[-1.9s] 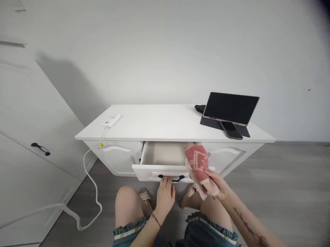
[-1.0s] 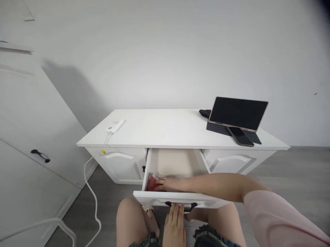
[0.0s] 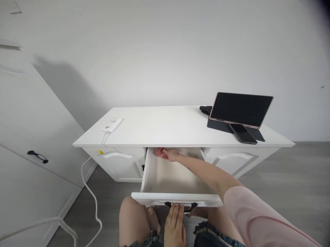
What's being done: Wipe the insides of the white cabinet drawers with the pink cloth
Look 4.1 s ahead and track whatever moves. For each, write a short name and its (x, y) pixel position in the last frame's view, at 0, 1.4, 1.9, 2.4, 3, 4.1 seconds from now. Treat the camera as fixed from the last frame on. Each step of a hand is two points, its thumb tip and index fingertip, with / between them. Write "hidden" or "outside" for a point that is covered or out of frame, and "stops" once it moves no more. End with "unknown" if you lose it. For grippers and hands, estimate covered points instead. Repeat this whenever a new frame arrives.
pink patterned cloth: hidden (181, 158) hidden hidden (195, 170) (144, 204)
left hand: (178, 223)/(183, 206) (176, 219)/(182, 206) (175, 218)/(182, 205) (176, 221)/(183, 206) (176, 214)/(173, 212) (153, 207)/(164, 205)

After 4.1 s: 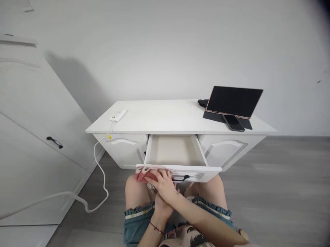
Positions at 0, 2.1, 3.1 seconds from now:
pink patterned cloth: (146, 175) (154, 175) (217, 173)
left hand: (154, 178)/(162, 176) (160, 199)/(160, 195) (171, 175)/(170, 176)
right hand: (153, 185)/(146, 177) (158, 176)/(158, 174) (218, 176)/(216, 167)

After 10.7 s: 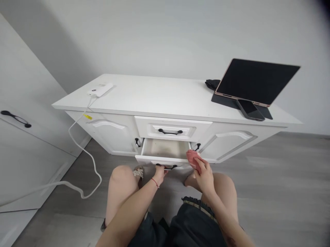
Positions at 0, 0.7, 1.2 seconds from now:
pink patterned cloth: (194, 159) (154, 159) (151, 164)
right hand: (196, 169)/(194, 158) (160, 168)/(153, 160) (157, 169)/(153, 167)

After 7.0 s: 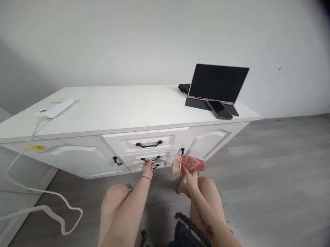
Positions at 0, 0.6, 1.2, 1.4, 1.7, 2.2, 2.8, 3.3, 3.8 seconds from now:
pink patterned cloth: (189, 165) (168, 184) outside outside outside (165, 246) outside (164, 227) (160, 223)
left hand: (151, 160)/(148, 162) (161, 171)/(164, 174) outside/(147, 242) outside/(143, 244) outside/(148, 242) (146, 238)/(153, 232) (140, 235)/(148, 230) (154, 219)/(161, 216) unknown
right hand: (183, 164)/(184, 164) (169, 193)/(168, 184) outside/(158, 231) outside/(167, 230) (181, 238)/(177, 219) (190, 214)/(188, 214) (184, 213)/(179, 203) (168, 209)/(166, 194) (164, 207)/(158, 198)

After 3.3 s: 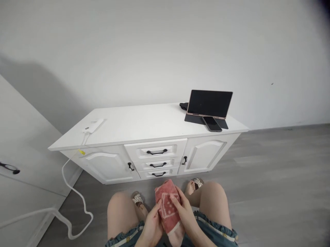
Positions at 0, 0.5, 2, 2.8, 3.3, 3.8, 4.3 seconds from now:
pink patterned cloth: (169, 208) (166, 205) (178, 213) (183, 206) (163, 193) (149, 183) (138, 176)
white drawer with black handle: (157, 150) (157, 150) (156, 150) (159, 167) (160, 182) (160, 187) (162, 188)
right hand: (171, 196)/(171, 188) (169, 194)/(165, 190) (176, 210)/(177, 216) (188, 198)/(181, 197) unknown

